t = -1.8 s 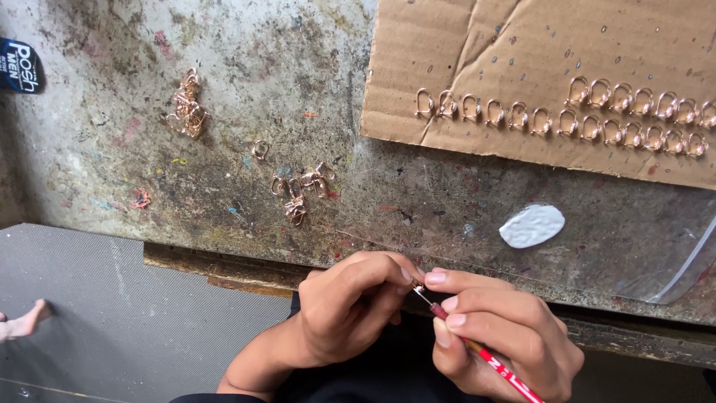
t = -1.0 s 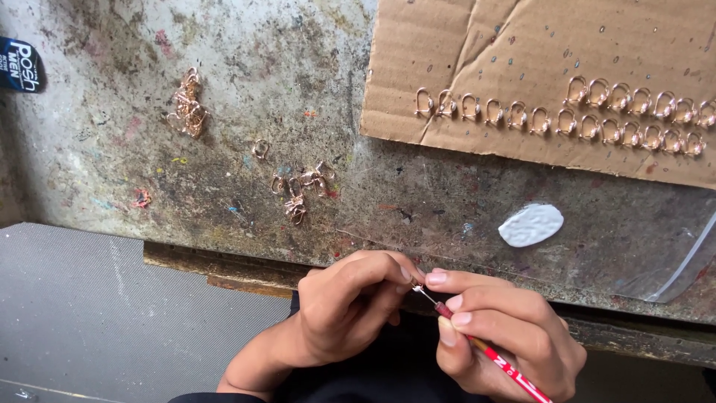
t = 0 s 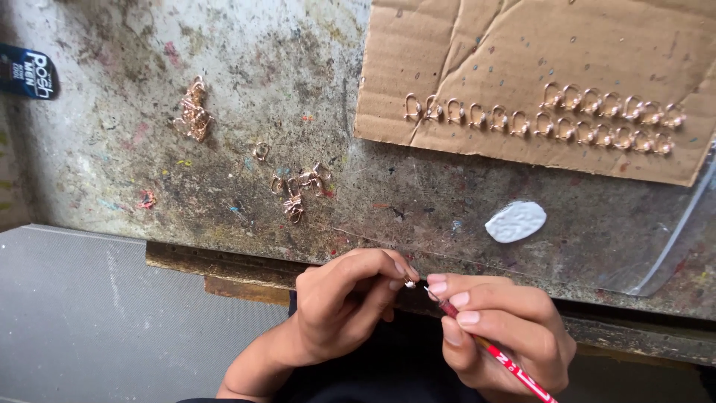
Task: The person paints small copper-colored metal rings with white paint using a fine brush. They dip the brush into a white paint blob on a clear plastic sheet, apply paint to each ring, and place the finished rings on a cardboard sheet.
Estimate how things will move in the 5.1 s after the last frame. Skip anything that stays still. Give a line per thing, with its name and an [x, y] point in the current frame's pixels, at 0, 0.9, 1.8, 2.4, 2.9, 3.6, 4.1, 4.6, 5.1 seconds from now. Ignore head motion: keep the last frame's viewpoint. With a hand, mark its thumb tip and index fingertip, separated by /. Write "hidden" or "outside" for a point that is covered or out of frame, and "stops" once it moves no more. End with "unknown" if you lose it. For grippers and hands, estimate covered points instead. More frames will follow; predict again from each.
red fine paintbrush: [492, 350] [527, 382] [539, 383] [536, 380] [533, 374] [530, 373] [530, 372] [530, 370] [543, 374]
small copper ring: [409, 282] hidden [536, 94] stops
small copper ring: hidden hidden hidden hidden hidden hidden [326, 244] [323, 238] [322, 225]
left hand: [395, 279]/[399, 272] [477, 265]/[477, 260] [525, 54]/[528, 83] [519, 46]/[508, 45] [295, 250]/[301, 235] [300, 231]/[313, 231] [300, 227]/[296, 231] [330, 249]/[311, 240] [308, 283]/[315, 285]
right hand: [447, 320]/[468, 319] [483, 351]/[493, 349] [497, 349]/[505, 347] [490, 345]/[502, 345] [493, 338]/[501, 340] [488, 336]/[499, 336] [489, 332]/[498, 334] [487, 333]/[497, 335] [496, 329]/[521, 347]

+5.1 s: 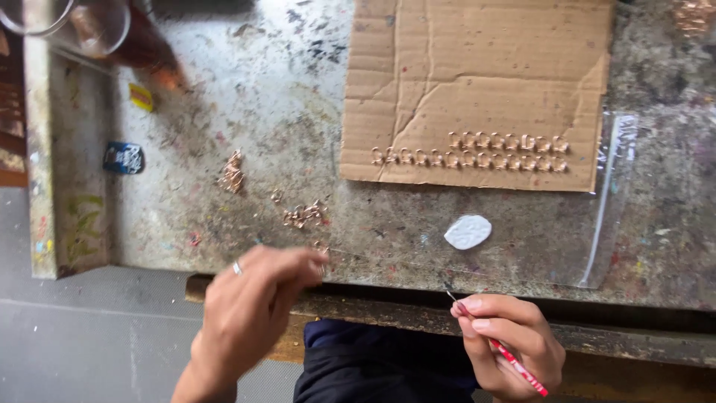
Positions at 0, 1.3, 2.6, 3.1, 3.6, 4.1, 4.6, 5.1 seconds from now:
red fine paintbrush: [499, 347] [522, 288] [451, 325] [442, 320] stops
small copper ring: hidden [398, 296] [388, 284] stops
left hand: [308, 273]/[313, 275] [389, 295]/[389, 298] [377, 279]/[379, 278] stops
right hand: [461, 317]/[478, 325] [493, 255]/[507, 268] [414, 298]/[423, 303] [407, 297]/[413, 300] [409, 296]/[417, 300] [407, 298]/[416, 299] [405, 298]/[414, 299] [403, 296]/[409, 298]

